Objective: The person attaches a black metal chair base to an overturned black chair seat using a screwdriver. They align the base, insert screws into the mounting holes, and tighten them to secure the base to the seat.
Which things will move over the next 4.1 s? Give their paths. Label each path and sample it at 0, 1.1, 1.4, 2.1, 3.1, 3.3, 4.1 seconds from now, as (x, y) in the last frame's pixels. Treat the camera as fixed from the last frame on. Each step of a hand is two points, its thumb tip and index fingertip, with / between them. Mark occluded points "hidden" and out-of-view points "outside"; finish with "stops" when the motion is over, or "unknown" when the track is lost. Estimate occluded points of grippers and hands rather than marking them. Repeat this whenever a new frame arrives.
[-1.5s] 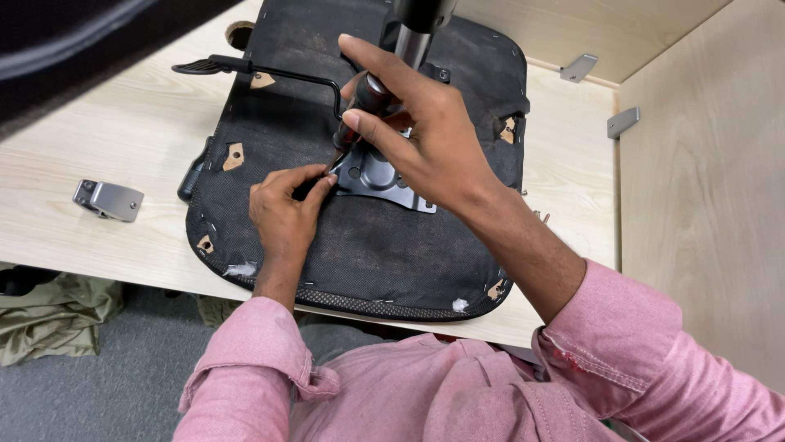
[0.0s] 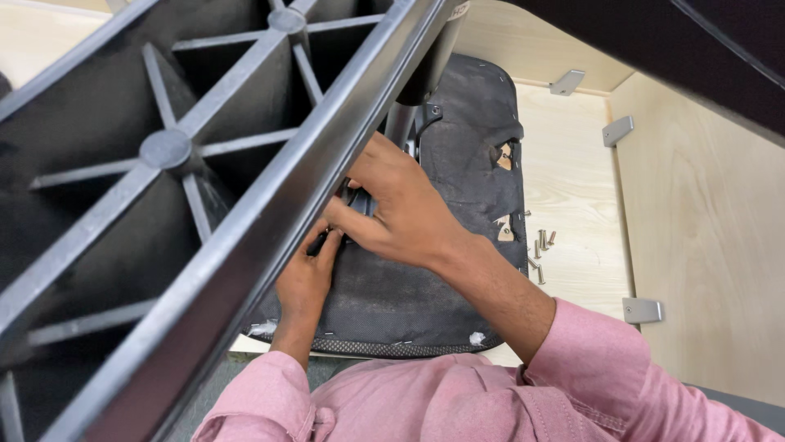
red and black screwdriver: hidden (327, 195) (319, 199) (288, 214) (293, 204) (317, 192) (293, 192)
right hand: (329, 200)/(317, 168) (341, 200)/(309, 176) (330, 207)/(294, 185) (299, 220)/(257, 200) (291, 202)/(264, 163) (295, 180)/(272, 134) (279, 179)/(260, 142)

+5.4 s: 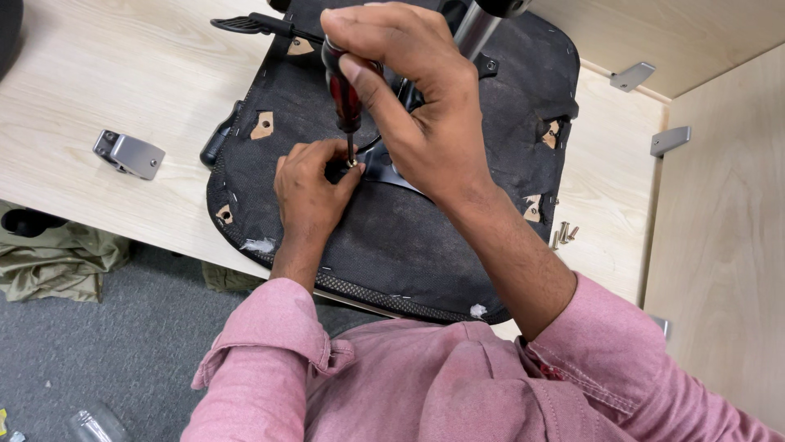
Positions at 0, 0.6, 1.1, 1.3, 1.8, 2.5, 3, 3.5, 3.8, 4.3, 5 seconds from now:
red and black screwdriver: (345, 98) (339, 110) (326, 111) (330, 104) (336, 96) (340, 107) (346, 106) (340, 109) (322, 111) (331, 100) (316, 110)
right hand: (344, 68)/(334, 30) (319, 91)/(315, 55) (312, 104)/(304, 70) (325, 81)/(311, 47) (334, 68)/(327, 41) (319, 84)/(329, 66) (327, 87)/(333, 61) (317, 93)/(324, 70) (320, 92)/(301, 60) (323, 77)/(318, 51) (302, 111)/(296, 80)

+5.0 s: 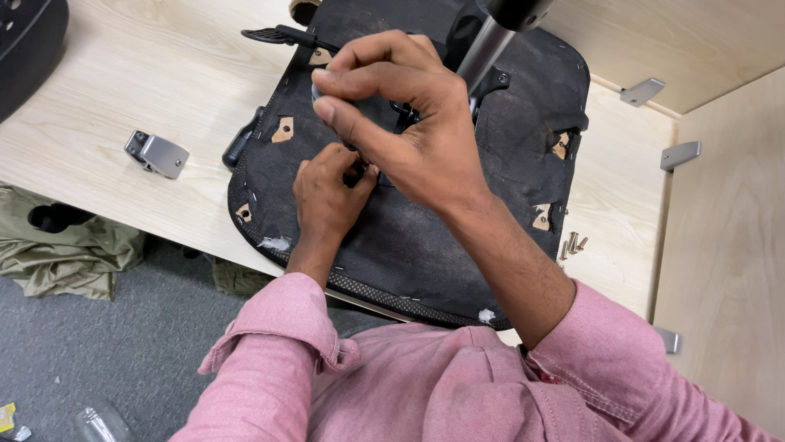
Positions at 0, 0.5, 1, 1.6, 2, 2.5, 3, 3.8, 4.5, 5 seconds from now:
red and black screwdriver: (341, 117) (363, 105) (364, 111) (368, 103) (367, 113) (382, 99) (357, 111) (371, 105) (373, 116) (367, 117)
left hand: (375, 171)/(360, 171) (376, 169)/(369, 156) (376, 167)/(370, 157) (376, 170)/(371, 160) stops
right hand: (327, 117)/(324, 88) (349, 80)/(362, 65) (349, 86)/(343, 44) (366, 75)/(358, 39) (349, 89)/(347, 54) (394, 58)/(375, 25) (360, 84)/(349, 51) (372, 63)/(377, 53) (379, 85)/(372, 65) (373, 91)/(367, 69)

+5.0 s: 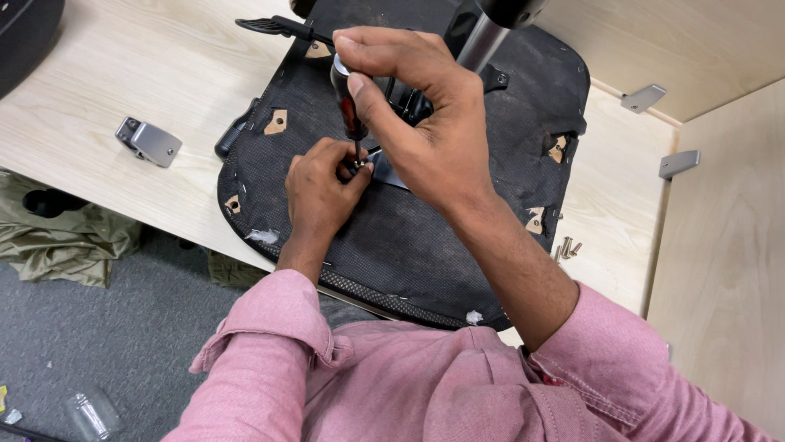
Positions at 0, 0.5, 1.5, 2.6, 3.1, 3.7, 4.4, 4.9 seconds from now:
red and black screwdriver: (350, 107) (364, 105) (361, 114) (361, 116) (361, 120) (360, 121) (352, 116) (363, 114)
left hand: (370, 168)/(360, 159) (368, 169)/(360, 162) (367, 171)/(362, 156) (364, 171)/(358, 156) (369, 172)/(354, 157) (361, 173)/(354, 149) (372, 172)/(340, 131) (374, 175)/(334, 125)
right hand: (357, 81)/(350, 57) (365, 79)/(371, 62) (350, 94)/(360, 64) (349, 92)/(355, 67) (347, 98)/(360, 87) (352, 97)/(361, 86) (355, 103)/(349, 79) (368, 92)/(366, 75)

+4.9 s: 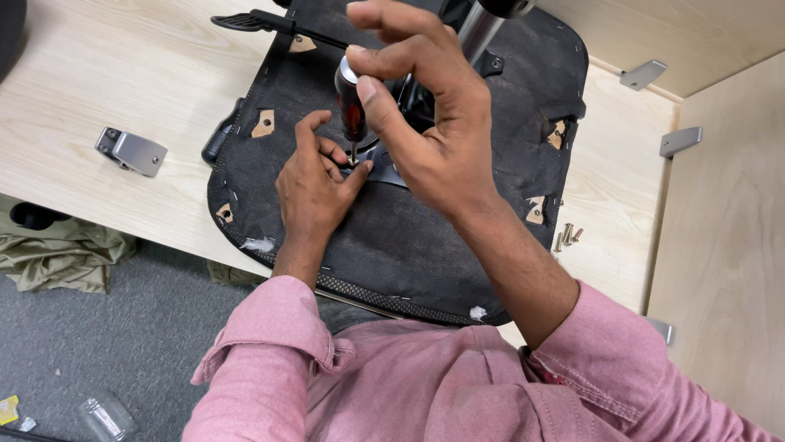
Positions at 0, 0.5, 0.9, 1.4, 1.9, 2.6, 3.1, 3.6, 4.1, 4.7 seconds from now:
left hand: (369, 167)/(325, 117) (374, 168)/(334, 125) (374, 170)/(335, 126) (361, 167)/(337, 127) (359, 168)/(337, 128) (359, 168)/(341, 133) stops
right hand: (356, 87)/(353, 68) (346, 108)/(349, 97) (353, 95)/(362, 88) (346, 95)/(349, 81) (345, 96)/(351, 74) (352, 97)/(339, 76) (338, 100)/(336, 75) (336, 103)/(336, 86) (335, 104)/(341, 85) (344, 101)/(331, 75)

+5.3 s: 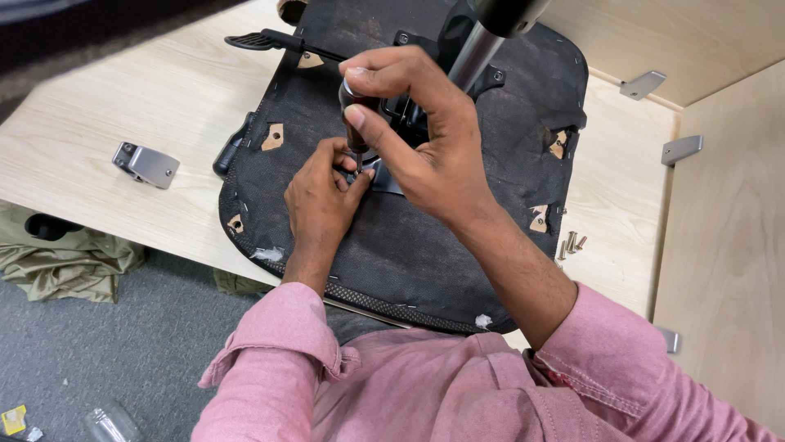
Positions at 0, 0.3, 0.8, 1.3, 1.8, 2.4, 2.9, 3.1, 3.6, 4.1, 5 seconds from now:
left hand: (369, 178)/(347, 149) (368, 177)/(348, 149) (369, 176)/(350, 150) (369, 177)/(350, 152) (367, 178)/(354, 155) (368, 176)/(352, 157) (372, 173)/(351, 161) (369, 177)/(352, 160) (367, 178)/(352, 162) stops
right hand: (358, 113)/(357, 85) (359, 109)/(364, 79) (352, 112)/(357, 88) (346, 101)/(352, 82) (350, 101)/(367, 85) (361, 101)/(374, 89) (359, 132)/(354, 84) (372, 121)/(364, 85) (349, 116)/(351, 101) (337, 121)/(346, 99) (358, 113)/(353, 95)

